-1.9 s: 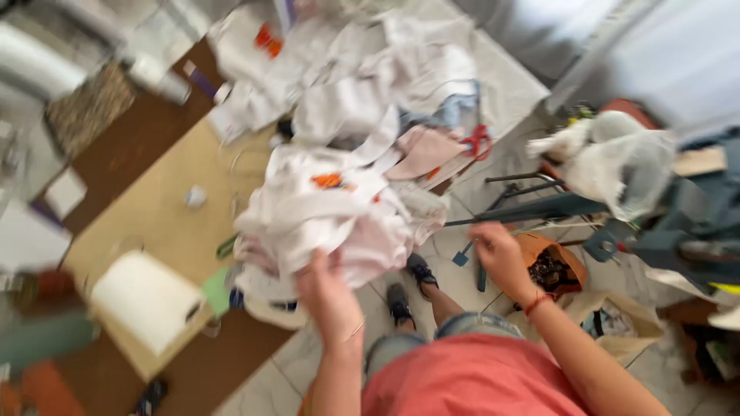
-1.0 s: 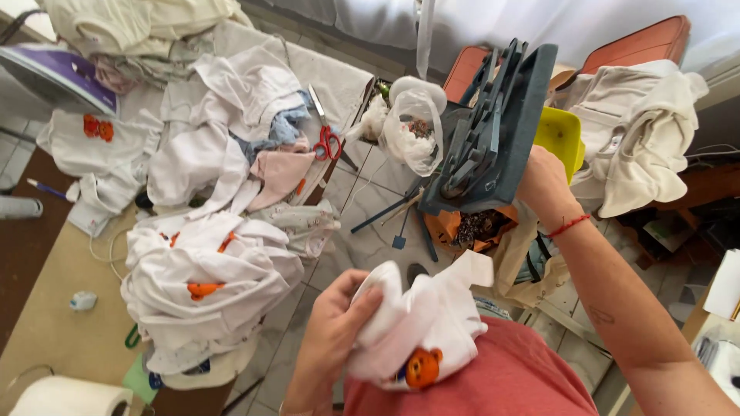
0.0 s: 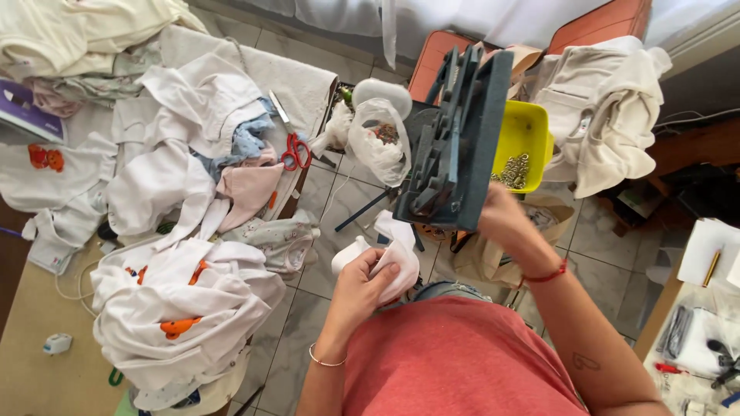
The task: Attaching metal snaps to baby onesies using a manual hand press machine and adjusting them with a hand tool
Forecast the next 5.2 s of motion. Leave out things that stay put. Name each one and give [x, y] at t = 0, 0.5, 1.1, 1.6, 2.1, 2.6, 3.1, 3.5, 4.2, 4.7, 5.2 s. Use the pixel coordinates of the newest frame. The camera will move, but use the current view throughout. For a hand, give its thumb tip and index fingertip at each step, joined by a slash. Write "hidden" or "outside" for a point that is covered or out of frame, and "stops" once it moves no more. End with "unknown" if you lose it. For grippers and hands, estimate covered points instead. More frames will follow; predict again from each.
white baby garment with teddy bear print: [387, 260] [400, 269] [390, 269] [387, 268] [388, 267] [402, 262] [402, 236] [397, 240] [394, 235] [391, 242] [390, 268]
left hand: [398, 267]/[398, 261] [408, 274]/[409, 268] [403, 276]/[404, 267] [399, 270]/[402, 263] [403, 271]/[405, 266] [402, 244]/[404, 244] [393, 218]/[396, 218] [393, 219]/[394, 221] [390, 215]/[394, 216] [385, 246]/[385, 241] [418, 269]/[420, 264]
right hand: [440, 209]/[442, 207] [496, 180]/[497, 176] [492, 175]/[488, 167] [411, 211]/[407, 204] [420, 228]/[414, 216] [413, 243]/[410, 246] [409, 213]/[411, 193] [411, 210]/[414, 193] [414, 207]/[417, 192] [419, 251]/[424, 237] [468, 198]/[470, 180]

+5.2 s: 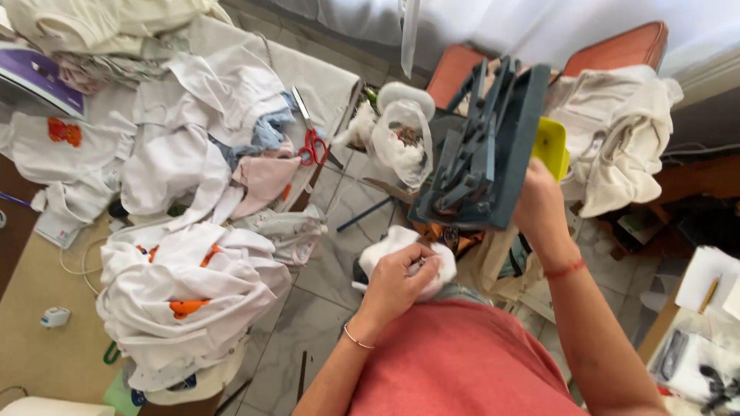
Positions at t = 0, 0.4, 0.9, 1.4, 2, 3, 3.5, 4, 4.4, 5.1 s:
white baby garment with teddy bear print: [407, 261] [385, 266] [388, 270] [398, 274] [404, 271] [392, 272] [391, 270] [391, 269] [421, 262] [422, 235]
left hand: [435, 264]/[437, 261] [423, 272]/[428, 268] [420, 268]/[425, 264] [424, 271]/[428, 267] [433, 272]/[437, 268] [423, 270]/[428, 267] [424, 267]/[428, 263] [423, 266]/[429, 262] [423, 246]/[426, 243] [415, 212]/[414, 212]
right hand: [485, 202]/[488, 185] [465, 184]/[464, 171] [442, 211]/[438, 202] [440, 218]/[436, 201] [511, 180]/[509, 175] [446, 195]/[434, 188] [430, 206]/[420, 201] [433, 228]/[420, 226] [437, 239]/[431, 235] [454, 205]/[433, 197]

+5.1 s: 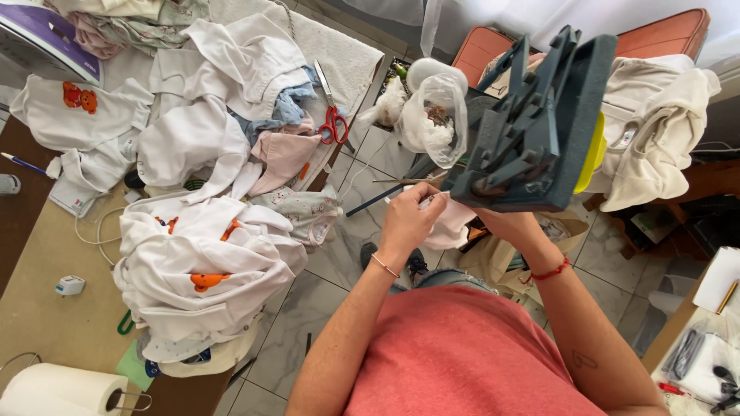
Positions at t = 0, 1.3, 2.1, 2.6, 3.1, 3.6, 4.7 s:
white baby garment with teddy bear print: [446, 222] [382, 209] outside outside outside outside outside
white baby garment with teddy bear print: [193, 146] [193, 146] [193, 146] [193, 146] [193, 146] [193, 146] [204, 273]
left hand: [447, 196]/[445, 198] [434, 228]/[434, 224] outside/[324, 352] outside/[247, 388] [177, 389]/[180, 383] outside [55, 382]/[96, 346]
right hand: [482, 193]/[460, 183] [453, 219]/[461, 213] [397, 339]/[374, 328] [262, 408]/[265, 374] outside [170, 242]/[148, 235] [225, 325]/[197, 357]

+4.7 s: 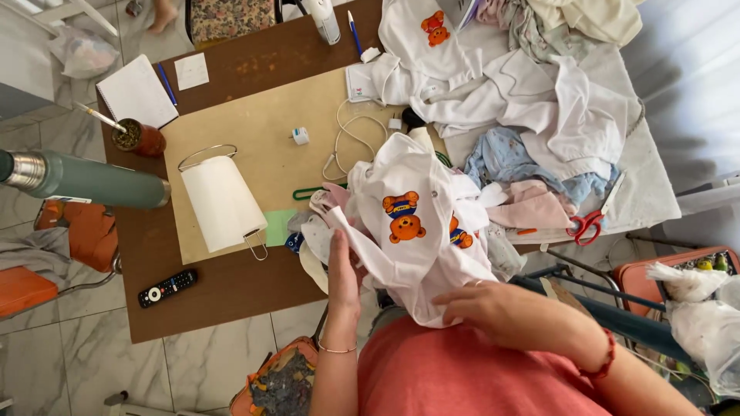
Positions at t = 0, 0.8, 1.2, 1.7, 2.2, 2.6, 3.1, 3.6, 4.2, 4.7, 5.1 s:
white baby garment with teddy bear print: [405, 225] [413, 239] [395, 246] [390, 250] [404, 245] [409, 242] [390, 251] [390, 244] outside outside outside
left hand: [337, 234]/[354, 226] [407, 266]/[374, 241] [302, 304]/[287, 283] [289, 316]/[274, 298] [311, 306]/[302, 293] [323, 294]/[316, 285] [284, 327]/[273, 296] [293, 342]/[285, 305] outside outside outside
right hand: [485, 327]/[444, 326] [418, 255]/[423, 223] [426, 246]/[420, 228] [412, 233]/[402, 229] [440, 218]/[445, 204] [450, 234]/[458, 234] [456, 260]/[465, 240] [347, 295]/[356, 288] outside outside outside

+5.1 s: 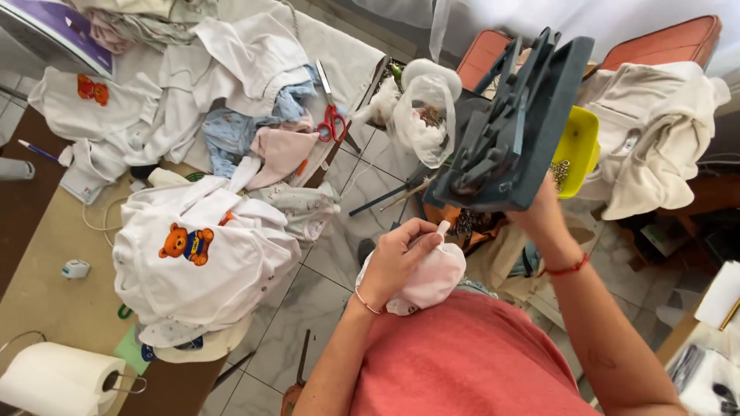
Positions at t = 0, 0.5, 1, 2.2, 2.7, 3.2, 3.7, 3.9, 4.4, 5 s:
white baby garment with teddy bear print: [423, 275] [420, 258] [422, 260] [418, 257] [416, 255] [416, 256] [418, 252] [416, 251] [416, 241] [385, 227]
left hand: [438, 234]/[441, 233] [430, 221]/[433, 222] [437, 224]/[440, 225] [431, 220]/[436, 219] [432, 215]/[434, 213] [429, 214]/[435, 212] [435, 211]/[436, 207] [433, 207]/[433, 206] [430, 197]/[429, 199] [424, 195]/[423, 199]
right hand: [487, 193]/[487, 192] [468, 196]/[459, 191] [539, 168]/[543, 160] [532, 165]/[531, 159] [466, 191]/[459, 185] [449, 207]/[450, 193] [451, 202]/[449, 190] [455, 206]/[451, 192] [466, 198]/[461, 186] [476, 190]/[472, 184]

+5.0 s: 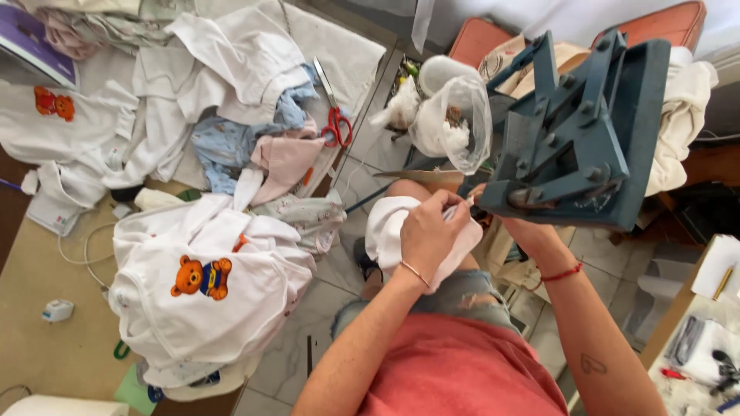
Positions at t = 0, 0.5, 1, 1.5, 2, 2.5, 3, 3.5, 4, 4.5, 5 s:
white baby garment with teddy bear print: [414, 237] [416, 245] [401, 237] [361, 332] [455, 310] [437, 285] [412, 268] [420, 274] [433, 274] [442, 266] [433, 258]
left hand: [465, 205]/[461, 208] [465, 209]/[463, 209] [461, 219]/[461, 217] [255, 316]/[266, 308] [448, 340]/[435, 287] [419, 281]/[412, 320] [436, 286]/[409, 268] [451, 284]/[421, 272] [465, 280]/[427, 273] [483, 275]/[441, 265] [470, 265]/[436, 255]
right hand: [502, 191]/[497, 185] [502, 182]/[499, 182] [506, 212]/[503, 223] [418, 298]/[412, 267] [439, 270]/[435, 292] [556, 226]/[560, 238] [525, 170]/[539, 165] [500, 212]/[503, 186] [496, 222]/[492, 204] [562, 169]/[561, 164] [537, 187]/[548, 182]

